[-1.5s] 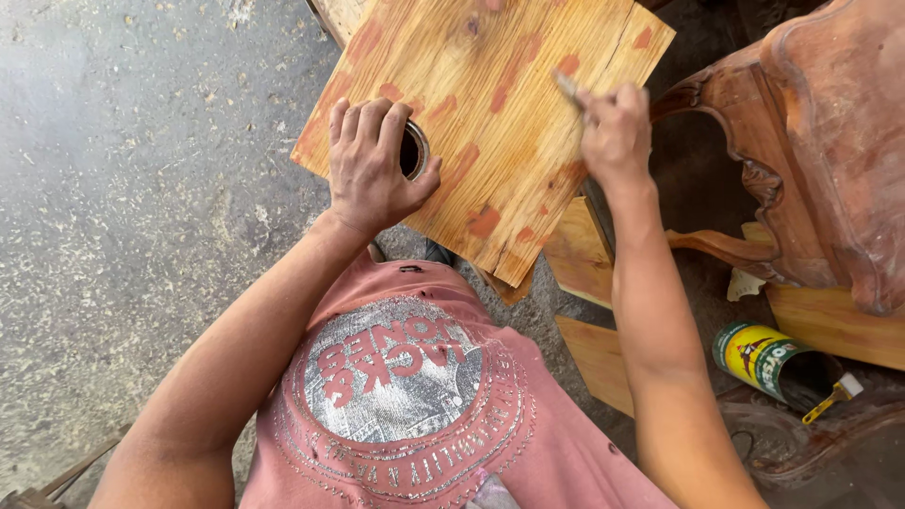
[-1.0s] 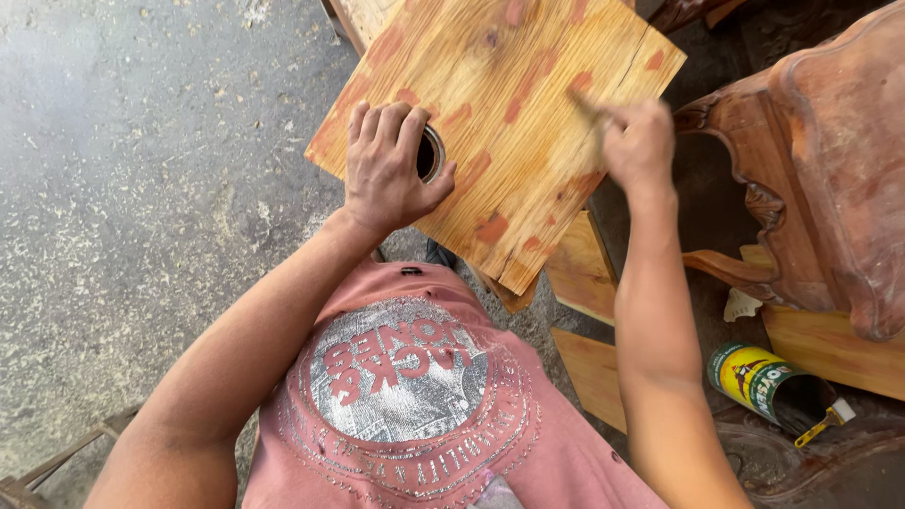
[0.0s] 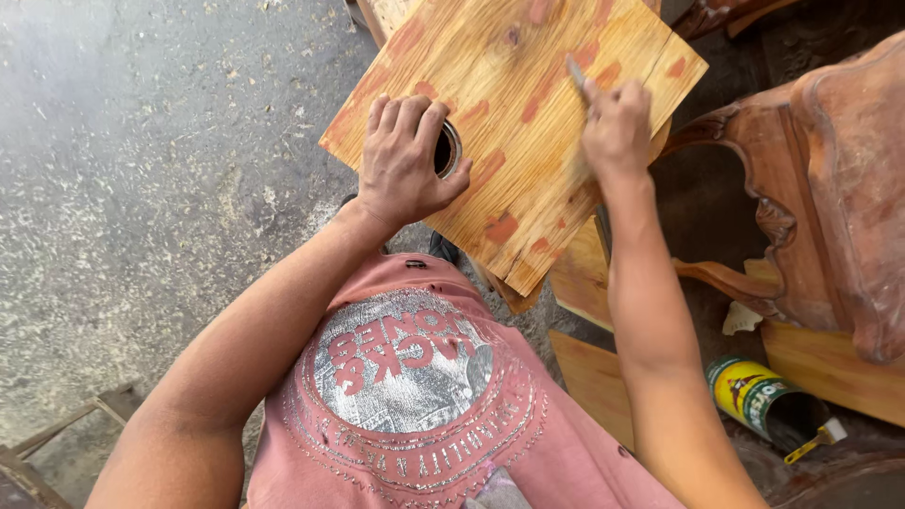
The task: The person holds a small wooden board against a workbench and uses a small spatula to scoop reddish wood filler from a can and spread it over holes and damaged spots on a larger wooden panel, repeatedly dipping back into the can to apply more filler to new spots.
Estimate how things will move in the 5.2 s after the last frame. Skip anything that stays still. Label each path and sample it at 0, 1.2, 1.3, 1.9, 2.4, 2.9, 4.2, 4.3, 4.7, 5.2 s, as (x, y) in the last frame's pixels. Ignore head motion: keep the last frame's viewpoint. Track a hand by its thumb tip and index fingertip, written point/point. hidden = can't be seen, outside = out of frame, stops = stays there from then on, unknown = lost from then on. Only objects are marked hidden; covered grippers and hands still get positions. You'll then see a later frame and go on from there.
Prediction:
small can of reddish wood filler: (440, 148) (427, 146) (447, 150) (480, 156) (451, 142) stops
small metal spatula: (580, 79) (584, 194) (566, 191) (532, 168) (527, 198) (505, 215) (583, 152) (659, 104) (625, 47) (720, 98)
left hand: (465, 162)/(444, 109) (454, 188)/(397, 104) (463, 189)/(428, 108) (488, 198)/(474, 115) (484, 163)/(462, 96) (476, 157)/(461, 101) (469, 154)/(457, 100) stops
right hand: (592, 98)/(582, 77) (604, 217)/(597, 195) (598, 214)/(587, 192) (564, 183)/(566, 177) (557, 224)/(543, 207) (536, 236)/(521, 220) (607, 153)/(602, 145) (658, 106)/(653, 94) (638, 45)/(634, 24) (724, 128)/(723, 101)

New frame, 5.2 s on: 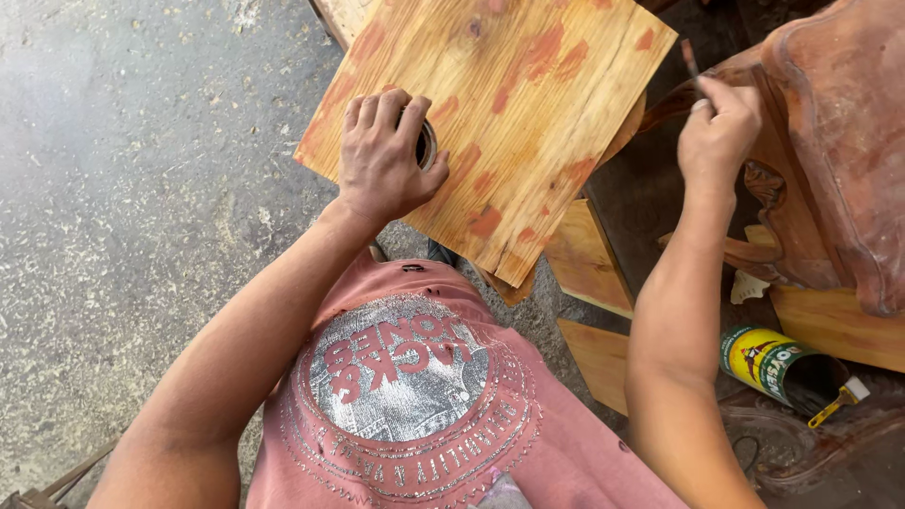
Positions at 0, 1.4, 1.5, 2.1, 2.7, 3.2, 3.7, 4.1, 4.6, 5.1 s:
small can of reddish wood filler: (421, 143) (423, 141) (424, 141) (424, 142) (421, 140) (423, 143) (423, 143) (395, 156) (165, 158) (190, 157)
small metal spatula: (693, 65) (668, 68) (656, 76) (604, 160) (559, 199) (573, 202) (555, 254) (578, 241) (561, 294) (559, 298)
left hand: (441, 153)/(423, 102) (438, 150)/(422, 101) (440, 149)/(424, 101) (442, 151)/(424, 103) (435, 148)/(418, 99) (438, 150)/(420, 103) (440, 151)/(420, 97) (419, 182)/(389, 92) (227, 184)/(165, 105) (260, 189)/(213, 100)
right hand: (701, 94)/(697, 67) (672, 79)/(666, 56) (666, 91)/(663, 69) (622, 176)/(609, 162) (591, 215)/(576, 197) (594, 227)/(582, 211) (560, 268)/(559, 252) (580, 257)/(584, 240) (557, 313)/(564, 297) (552, 313)/(567, 299)

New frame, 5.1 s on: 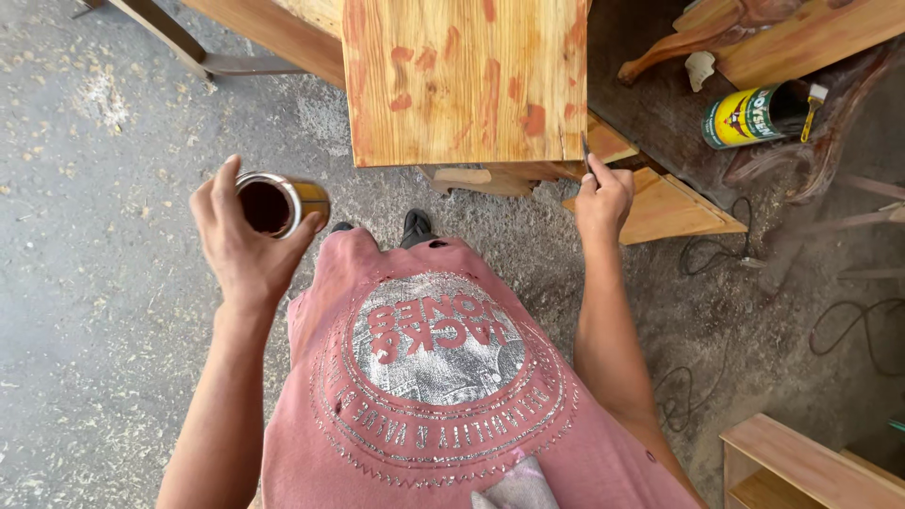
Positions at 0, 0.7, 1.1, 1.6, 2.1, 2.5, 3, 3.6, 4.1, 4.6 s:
small can of reddish wood filler: (279, 206) (316, 155) outside outside outside outside stops
small metal spatula: (587, 158) (554, 174) (531, 145) outside outside (493, 176) (581, 201) (666, 224) (644, 249) (563, 221)
large yellowish wooden panel: (467, 49) (467, 49) (467, 49) (467, 49) (467, 49) (467, 49) outside (674, 27) (535, 94) (537, 85)
left hand: (314, 220)/(232, 160) (345, 172)/(254, 112) (297, 30)/outside (341, 19)/outside (339, 30)/outside (316, 117)/(277, 63) (387, 112)/(385, 98) (608, 174)/(633, 178) (417, 192)/(441, 165) (389, 144)/(383, 86)
right hand: (589, 174)/(594, 155) (565, 195)/(563, 178) (539, 163)/(539, 139) (352, 3)/outside (338, 6)/outside (499, 203)/(511, 185) (577, 220)/(592, 207) (662, 223)/(670, 215) (628, 264)/(633, 259) (565, 245)/(571, 223)

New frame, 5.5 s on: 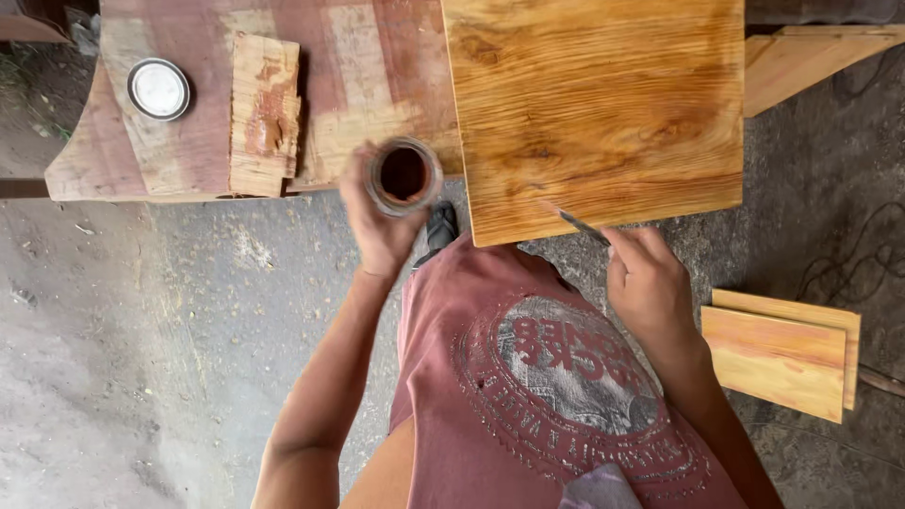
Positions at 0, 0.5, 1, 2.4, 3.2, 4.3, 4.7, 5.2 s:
small can of reddish wood filler: (403, 177) (469, 221) (389, 105) (393, 103) (392, 103) (374, 93) (366, 85) (347, 86)
small metal spatula: (580, 225) (494, 222) (518, 159) (501, 140) hidden (554, 127) (597, 158) (540, 116)
left hand: (422, 195)/(360, 148) (483, 247)/(461, 188) (433, 126)/(358, 79) (438, 117)/(364, 76) (438, 116)/(363, 76) (416, 111)/(343, 80) (405, 110)/(332, 85) (392, 109)/(317, 102)
right hand: (610, 247)/(603, 224) (500, 242)/(493, 219) (550, 182)/(533, 154) (530, 153)/(517, 140) (527, 152)/(513, 141) (576, 148)/(569, 128) (611, 179)/(607, 158) (571, 133)/(561, 119)

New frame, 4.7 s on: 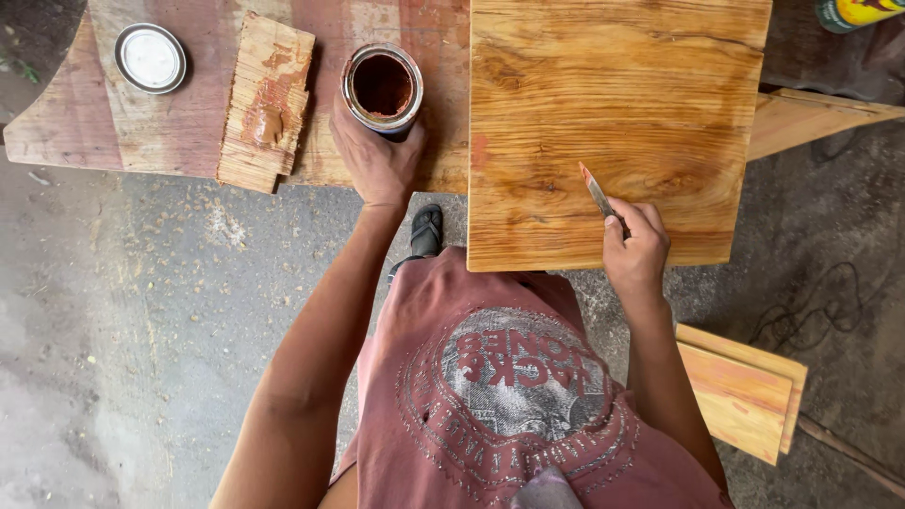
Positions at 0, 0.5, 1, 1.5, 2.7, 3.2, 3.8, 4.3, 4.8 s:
small can of reddish wood filler: (382, 91) (350, 90) (352, 89) (359, 95) (367, 106) (371, 114) (373, 115) (370, 113) (362, 110)
small metal spatula: (600, 197) (551, 148) (539, 166) (534, 173) (566, 176) (570, 178) (566, 180) (585, 156) (630, 145)
left hand: (415, 118)/(344, 82) (402, 115)/(325, 96) (405, 108)/(319, 88) (405, 106)/(324, 84) (403, 102)/(324, 88) (402, 105)/(335, 100) (405, 102)/(334, 95) (403, 102)/(333, 95) (399, 109)/(323, 88)
right hand: (610, 219)/(609, 199) (579, 169)/(572, 154) (563, 185)/(551, 169) (561, 182)/(552, 168) (600, 195)/(582, 176) (599, 195)/(583, 176) (593, 205)/(580, 189) (614, 178)/(603, 157) (650, 166)/(640, 148)

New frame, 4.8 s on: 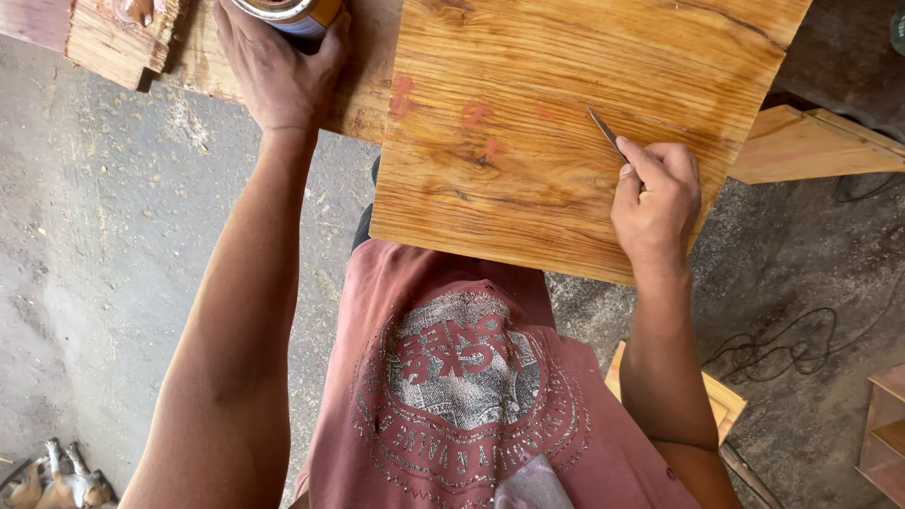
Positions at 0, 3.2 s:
small can of reddish wood filler: (294, 13) outside
small metal spatula: (607, 133) (481, 229)
left hand: (343, 23)/outside (381, 19)/outside
right hand: (623, 164)/(617, 140) (493, 269)/(491, 233)

